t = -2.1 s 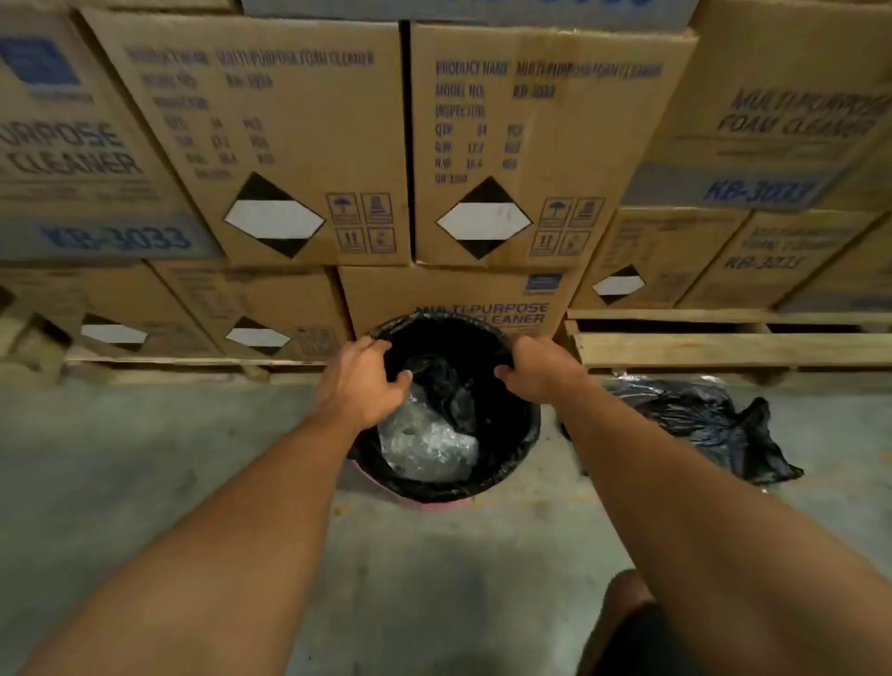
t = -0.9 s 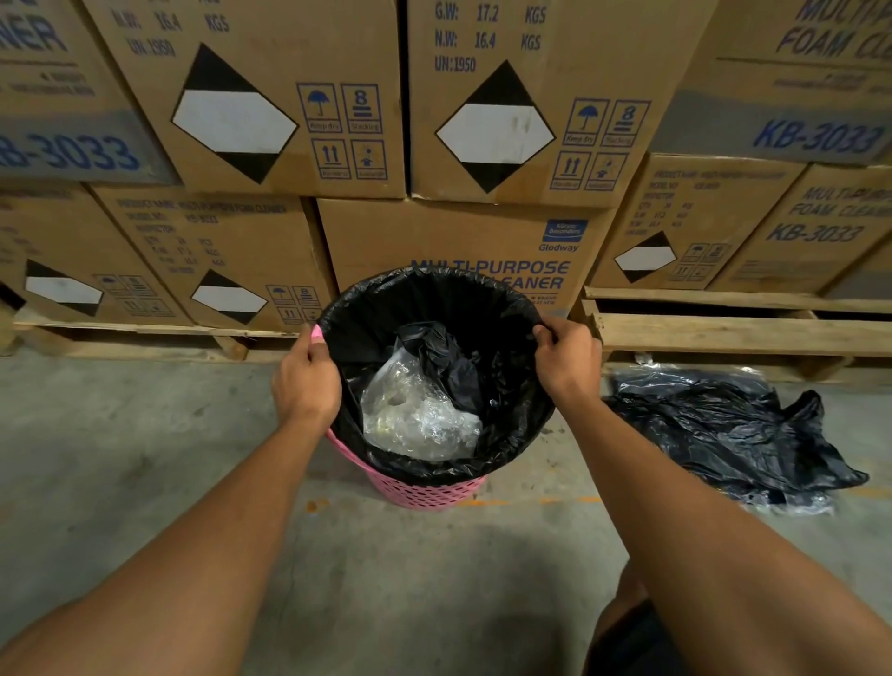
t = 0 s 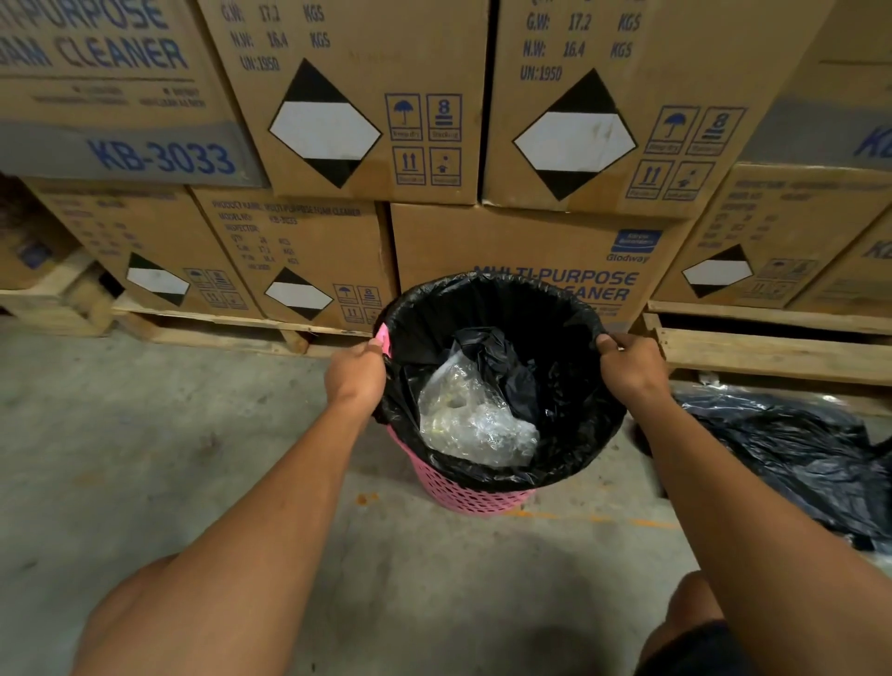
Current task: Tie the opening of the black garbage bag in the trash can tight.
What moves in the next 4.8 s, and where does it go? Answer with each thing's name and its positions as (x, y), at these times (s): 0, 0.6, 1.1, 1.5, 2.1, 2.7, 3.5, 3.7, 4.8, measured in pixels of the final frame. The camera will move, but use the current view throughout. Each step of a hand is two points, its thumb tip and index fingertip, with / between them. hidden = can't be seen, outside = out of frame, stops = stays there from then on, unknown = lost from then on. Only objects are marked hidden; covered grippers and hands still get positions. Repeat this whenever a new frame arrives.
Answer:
left hand: (374, 341)/(388, 353) (396, 346)/(381, 337) (377, 340)/(390, 346) (373, 320)/(358, 317) (388, 296)/(379, 290) (400, 294)/(390, 289) (415, 292)/(410, 281) (416, 290)/(410, 277) (458, 246)/(468, 230)
right hand: (605, 335)/(602, 342) (616, 345)/(608, 337) (600, 334)/(600, 337) (599, 337)/(601, 332) (604, 337)/(610, 315) (599, 338)/(603, 319) (604, 305)/(617, 301) (606, 306)/(618, 289) (623, 259)/(616, 249)

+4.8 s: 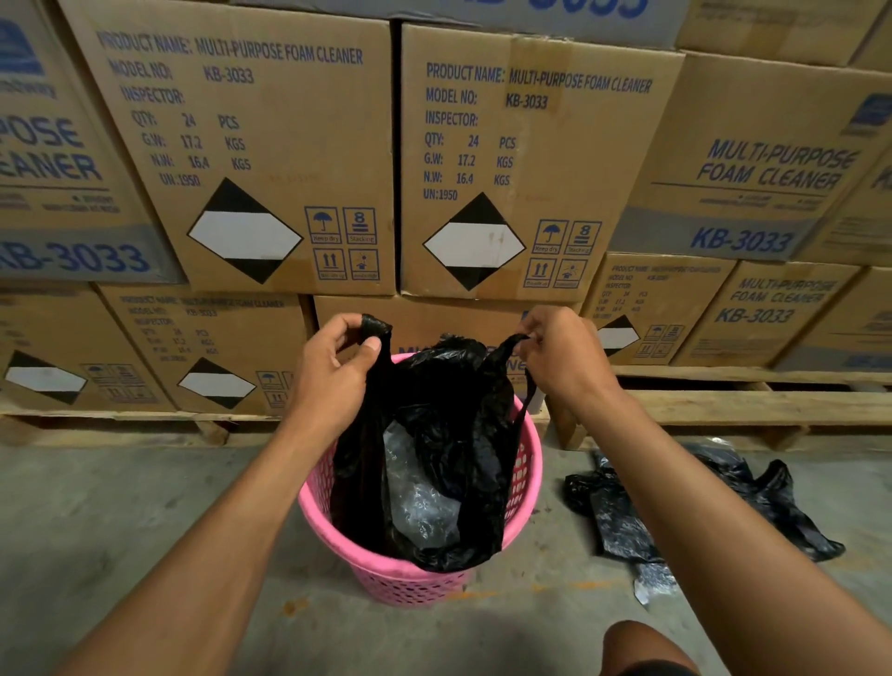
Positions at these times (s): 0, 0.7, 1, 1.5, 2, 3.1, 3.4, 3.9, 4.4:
left hand: (377, 340)/(385, 327) (366, 331)/(370, 339) (387, 365)/(386, 339) (392, 342)/(390, 313) (416, 359)/(416, 326) (436, 375)/(418, 367) (439, 376)/(430, 373) (423, 381)/(427, 393) (419, 386)/(423, 377)
right hand: (524, 344)/(517, 335) (491, 315)/(482, 331) (469, 341)/(477, 306) (464, 354)/(469, 298) (460, 341)/(470, 304) (439, 388)/(426, 381) (443, 386)/(439, 381) (441, 376)/(436, 371) (434, 377)/(430, 370)

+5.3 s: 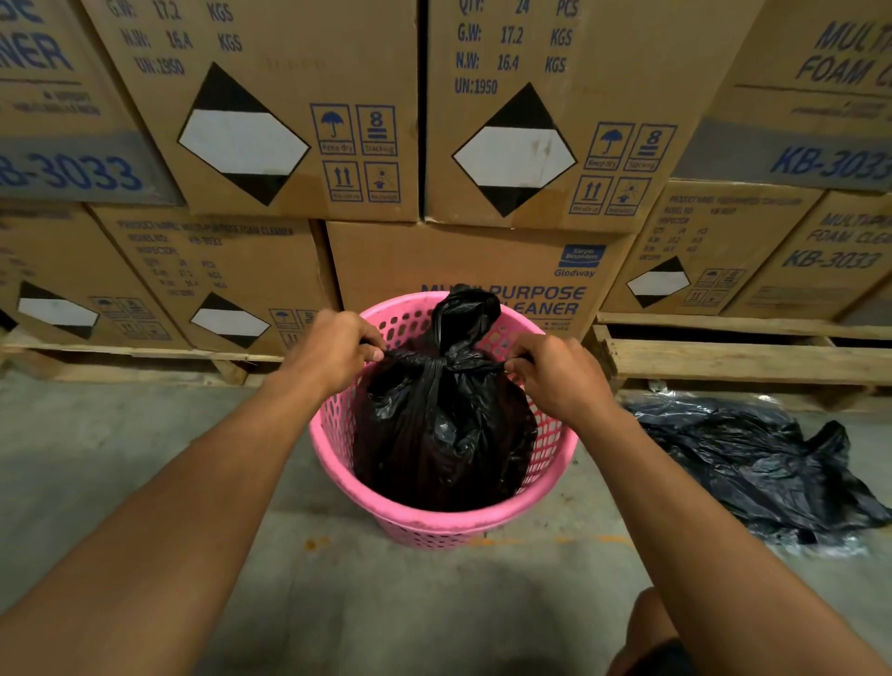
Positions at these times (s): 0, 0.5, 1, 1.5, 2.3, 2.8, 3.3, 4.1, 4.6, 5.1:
left hand: (380, 355)/(386, 347) (421, 311)/(426, 320) (425, 331)/(427, 321) (404, 355)/(409, 341) (455, 349)/(465, 332) (449, 348)/(439, 339) (440, 347)/(445, 363) (441, 350)/(447, 342) (417, 358)/(423, 358) (441, 337)/(442, 328)
right hand: (510, 360)/(517, 367) (490, 329)/(491, 333) (477, 341)/(469, 330) (489, 356)/(471, 354) (451, 350)/(449, 345) (466, 364)/(459, 354) (464, 357)/(456, 339) (465, 355)/(458, 341) (493, 383)/(491, 395) (445, 352)/(454, 344)

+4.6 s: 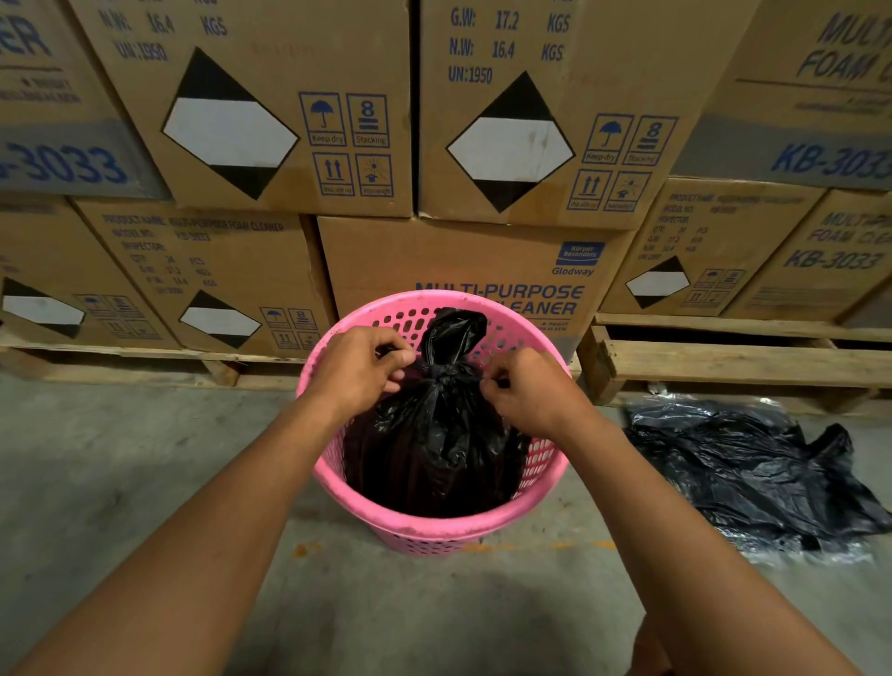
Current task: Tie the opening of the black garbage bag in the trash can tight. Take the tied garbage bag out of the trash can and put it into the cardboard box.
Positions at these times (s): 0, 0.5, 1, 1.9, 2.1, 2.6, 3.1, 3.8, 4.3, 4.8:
filled black garbage bag: (436, 429) (433, 431) (426, 432) (420, 422) (419, 417) (417, 336) hidden hidden hidden hidden
left hand: (410, 358)/(416, 357) (435, 336)/(435, 326) (369, 347)/(372, 314) (319, 378)/(311, 342) (320, 381)/(311, 344) (306, 370)/(310, 345) (194, 196)/(160, 205) unknown
right hand: (488, 383)/(486, 396) (438, 351)/(447, 343) (431, 352)/(424, 344) (448, 320)/(442, 315) (457, 298)/(450, 292) (483, 170)/(478, 162) outside unknown

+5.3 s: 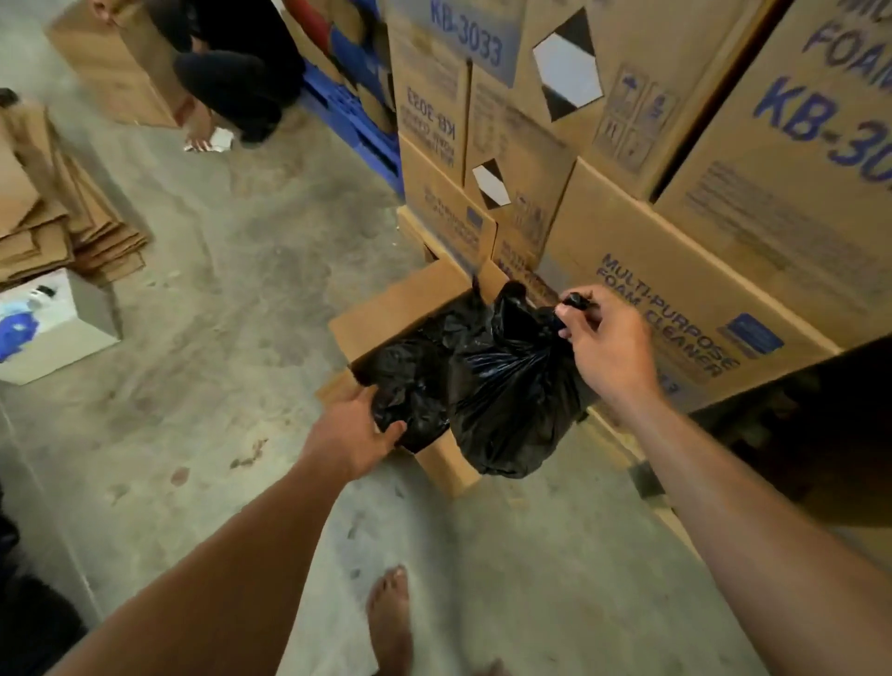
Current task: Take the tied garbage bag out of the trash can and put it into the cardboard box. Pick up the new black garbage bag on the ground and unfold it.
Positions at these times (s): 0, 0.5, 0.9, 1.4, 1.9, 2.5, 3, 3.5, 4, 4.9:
filled black garbage bag: (513, 387) (468, 336) (463, 343) (458, 311) stops
left hand: (405, 420)/(375, 385) (417, 403)/(390, 369) (414, 399)/(390, 371) (495, 345)/(484, 305) outside unknown
right hand: (558, 305)/(555, 303) (481, 291)/(480, 291) (471, 299)/(468, 283) (580, 313)/(584, 310) outside unknown

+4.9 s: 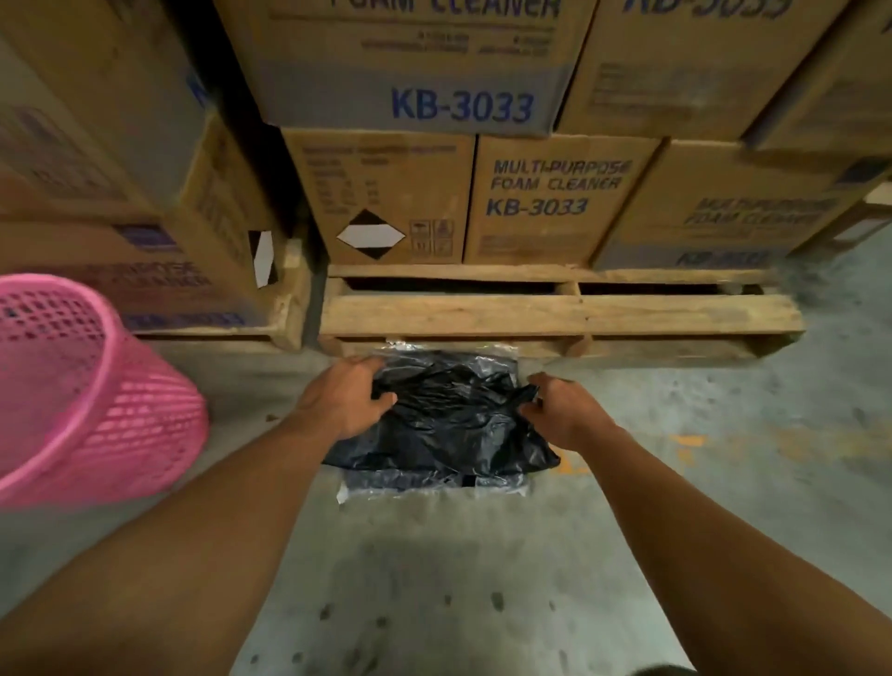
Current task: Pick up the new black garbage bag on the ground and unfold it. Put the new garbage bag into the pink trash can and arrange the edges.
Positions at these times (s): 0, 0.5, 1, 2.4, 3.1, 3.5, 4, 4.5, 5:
empty black garbage bag: (443, 422) (432, 424) (440, 419) (248, 343) outside outside outside outside outside
left hand: (398, 395)/(383, 362) (383, 410)/(386, 383) (378, 392)/(379, 383) (114, 315)/(124, 276) outside outside outside outside outside
right hand: (526, 404)/(530, 390) (488, 416)/(492, 399) (497, 397)/(498, 397) (287, 275)/(288, 266) outside outside outside outside outside

